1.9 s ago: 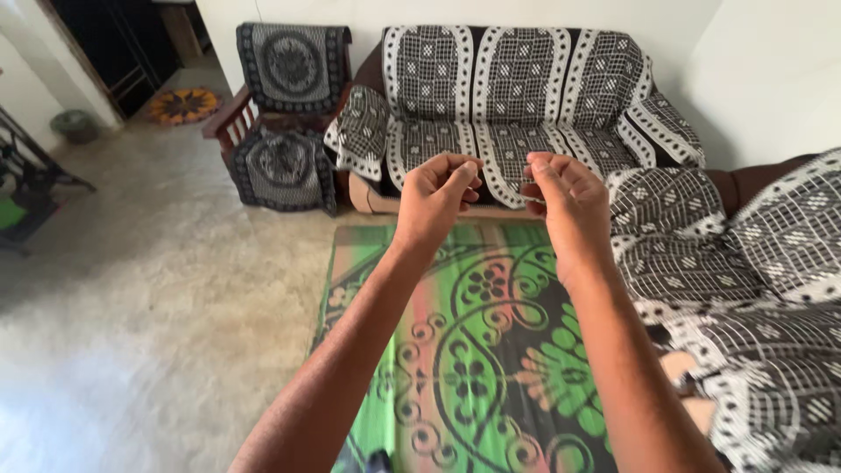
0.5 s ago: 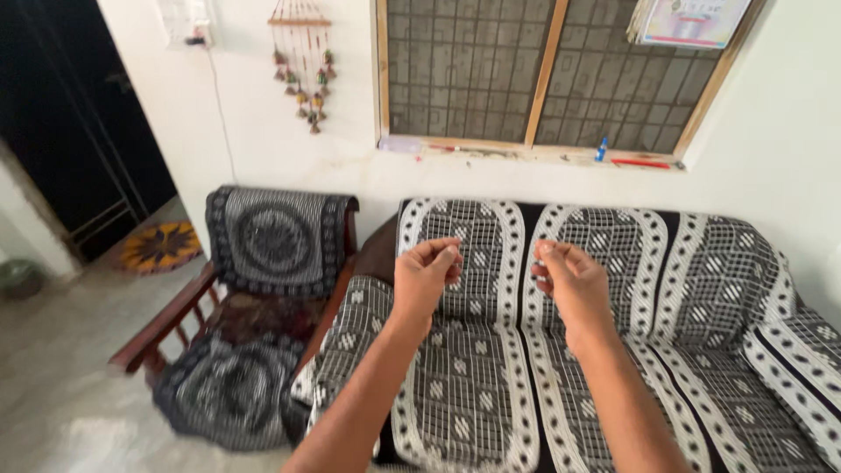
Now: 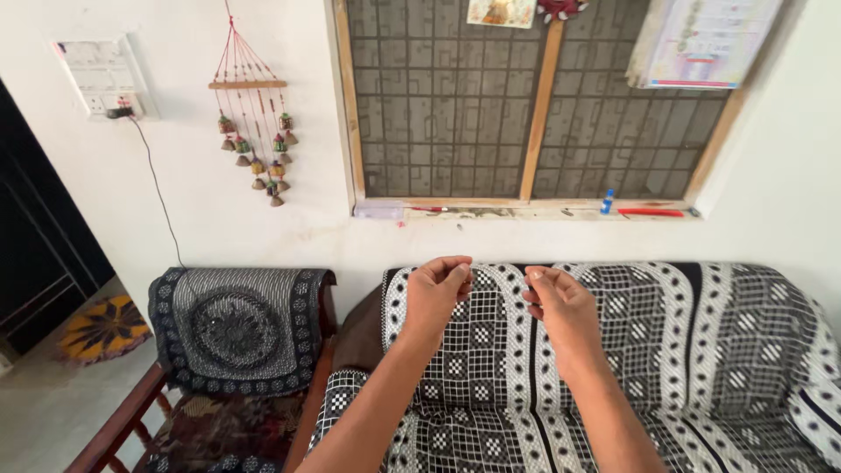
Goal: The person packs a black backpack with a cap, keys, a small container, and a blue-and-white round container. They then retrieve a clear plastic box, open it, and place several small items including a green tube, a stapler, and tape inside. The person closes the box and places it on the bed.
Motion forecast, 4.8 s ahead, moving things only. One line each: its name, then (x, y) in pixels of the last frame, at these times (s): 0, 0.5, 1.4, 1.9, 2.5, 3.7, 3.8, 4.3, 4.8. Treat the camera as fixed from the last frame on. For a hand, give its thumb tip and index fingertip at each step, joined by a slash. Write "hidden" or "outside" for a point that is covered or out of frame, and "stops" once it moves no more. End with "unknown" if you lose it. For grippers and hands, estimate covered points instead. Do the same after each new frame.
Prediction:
clear plastic hinged box: (380, 209) (380, 209) (380, 209) (376, 213) (301, 184) (419, 314) (423, 350) outside hidden
left hand: (464, 267)/(470, 262) (426, 269)/(429, 264) (354, 262)/(368, 261) (374, 264)/(382, 268) (386, 250)/(378, 240) (432, 304)/(454, 269) (424, 332)/(456, 287) outside unknown
right hand: (536, 272)/(526, 273) (466, 269)/(458, 271) (423, 265)/(431, 269) (443, 258)/(449, 260) (445, 257)/(457, 255) (496, 357)/(519, 330) (494, 391)/(520, 363) outside unknown

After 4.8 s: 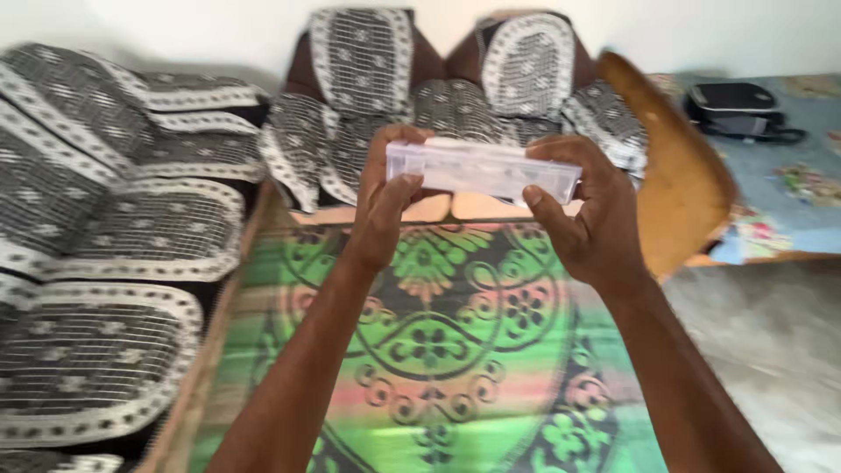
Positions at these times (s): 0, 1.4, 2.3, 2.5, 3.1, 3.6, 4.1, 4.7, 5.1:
clear plastic hinged box: (481, 171) outside outside outside (780, 149) (690, 198) (687, 202) stops
left hand: (414, 173)/(421, 137) outside outside outside (786, 163)/(756, 144) (693, 208)/(676, 193) (688, 214)/(673, 201) (681, 217)/(671, 202) (686, 220)/(678, 207)
right hand: (529, 188)/(537, 157) outside outside outside (808, 153)/(805, 138) (707, 203)/(705, 191) (706, 204)/(702, 192) (708, 207)/(704, 198) (711, 209)/(704, 200)

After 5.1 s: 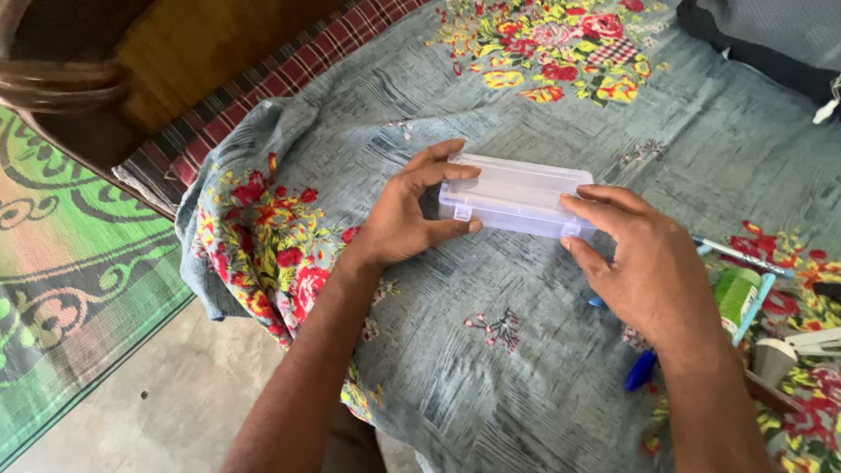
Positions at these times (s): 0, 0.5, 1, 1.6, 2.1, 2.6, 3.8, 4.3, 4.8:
clear plastic hinged box: (515, 197) (500, 204) (504, 214) (525, 191) (532, 185) (526, 186) (519, 181) stops
green glue tube: (735, 298) (735, 298) (735, 298) (735, 298) (735, 298) hidden (731, 285) (751, 279) (732, 248)
left hand: (476, 229)/(475, 173) (464, 225)/(468, 189) (465, 236)/(474, 192) (459, 117)/(487, 123) (476, 123)/(460, 79) (466, 114)/(466, 96) (653, 282)/(640, 259) (655, 277)/(654, 262) (659, 262)/(653, 248)
right hand: (565, 243)/(565, 199) (557, 246)/(555, 202) (540, 277)/(560, 221) (554, 264)/(640, 179) (555, 260)/(597, 254) (611, 255)/(647, 222) (718, 270)/(765, 245) (750, 265)/(797, 225) (784, 252)/(773, 233)

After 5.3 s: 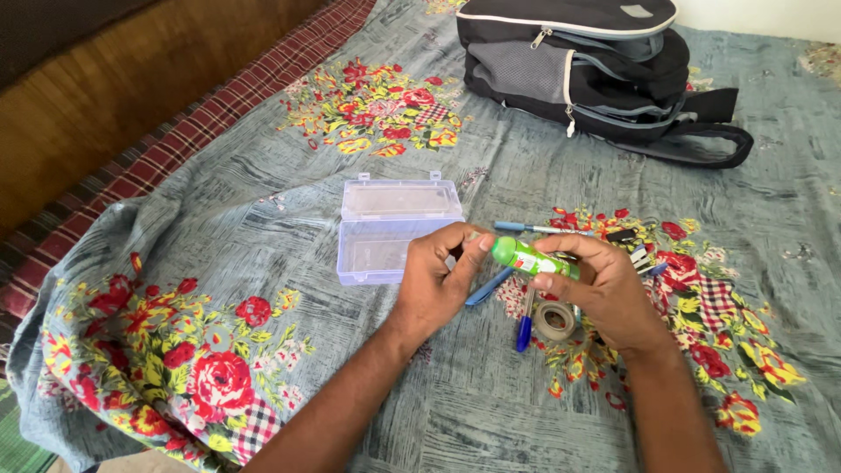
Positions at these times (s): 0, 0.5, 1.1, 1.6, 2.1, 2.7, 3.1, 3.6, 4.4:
clear plastic hinged box: (399, 236) (399, 236) (399, 236) (399, 236) (399, 236) (418, 238) (428, 230) (429, 221) (429, 221)
green glue tube: (532, 259) (520, 261) (413, 256) (420, 270) (425, 270) (431, 269) (441, 259) stops
left hand: (490, 240)/(493, 249) (489, 245)/(486, 242) (382, 277)/(370, 236) (383, 290)/(380, 268) (390, 289)/(378, 269) (391, 282)/(388, 260) (396, 271)/(395, 249) (401, 265)/(391, 238) (641, 285)/(634, 262)
right hand: (539, 283)/(535, 253) (525, 283)/(524, 250) (424, 268)/(416, 241) (453, 303)/(444, 259) (463, 295)/(456, 260) (465, 291)/(463, 259) (471, 285)/(470, 252) (500, 266)/(507, 229) (633, 247)/(636, 246)

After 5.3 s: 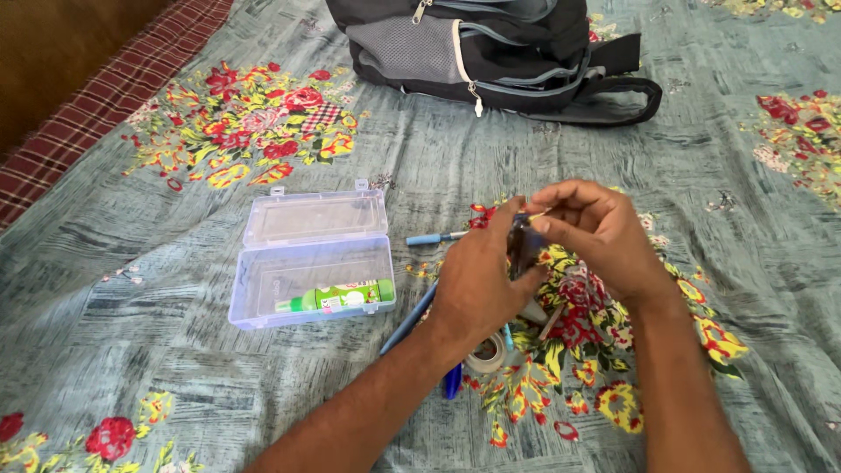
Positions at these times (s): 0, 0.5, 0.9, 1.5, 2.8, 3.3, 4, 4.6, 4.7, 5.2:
small white and blue stapler: (524, 239) (510, 208) (473, 215) (325, 262) (325, 280) (342, 276) stops
small grey bottle with white cap: (532, 311) (532, 311) (532, 311) (532, 311) (532, 311) (532, 311) (532, 311) (524, 308) (522, 298) (397, 229)
left hand: (541, 273)/(518, 204) (509, 207)/(489, 175) (454, 232)/(453, 195) (310, 258)/(314, 253) (292, 267)/(304, 262) (323, 229)/(330, 223) (360, 241)/(358, 242) (414, 281)/(408, 276) (413, 283)/(407, 277) (413, 272)/(407, 260)
right hand: (541, 225)/(536, 204) (529, 229)/(522, 201) (496, 238)/(496, 204) (359, 272)/(350, 248) (374, 281)/(359, 271) (436, 227)/(418, 238) (509, 288)/(510, 257) (505, 313)/(500, 283) (503, 305)/(507, 285) (400, 250)/(397, 193)

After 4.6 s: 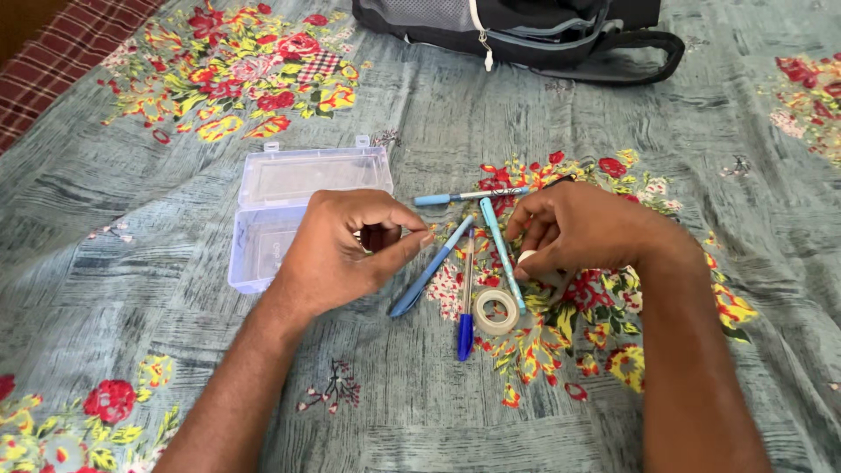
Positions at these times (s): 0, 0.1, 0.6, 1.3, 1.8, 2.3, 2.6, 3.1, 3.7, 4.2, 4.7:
small grey bottle with white cap: (539, 268) (538, 258) (415, 179) (351, 199) (358, 204) (358, 207) (351, 208) (348, 213) (358, 218) (344, 211) (344, 211)
left hand: (426, 238)/(420, 233) (425, 240)/(419, 234) (425, 228)/(418, 216) (350, 194)/(330, 212) (351, 192)/(322, 218) (351, 198)/(317, 223) (327, 235)/(322, 232) (331, 239)/(322, 230) (335, 238)/(348, 216) (311, 214)/(331, 203) (237, 250)/(244, 236)
right hand: (517, 273)/(511, 242) (517, 265)/(519, 244) (413, 205)/(413, 139) (375, 229)/(364, 185) (375, 224)/(359, 185) (376, 233)/(372, 199) (375, 233)/(372, 205) (367, 232)/(345, 214) (424, 228)/(384, 215) (417, 225)/(374, 204) (396, 251)/(362, 230)

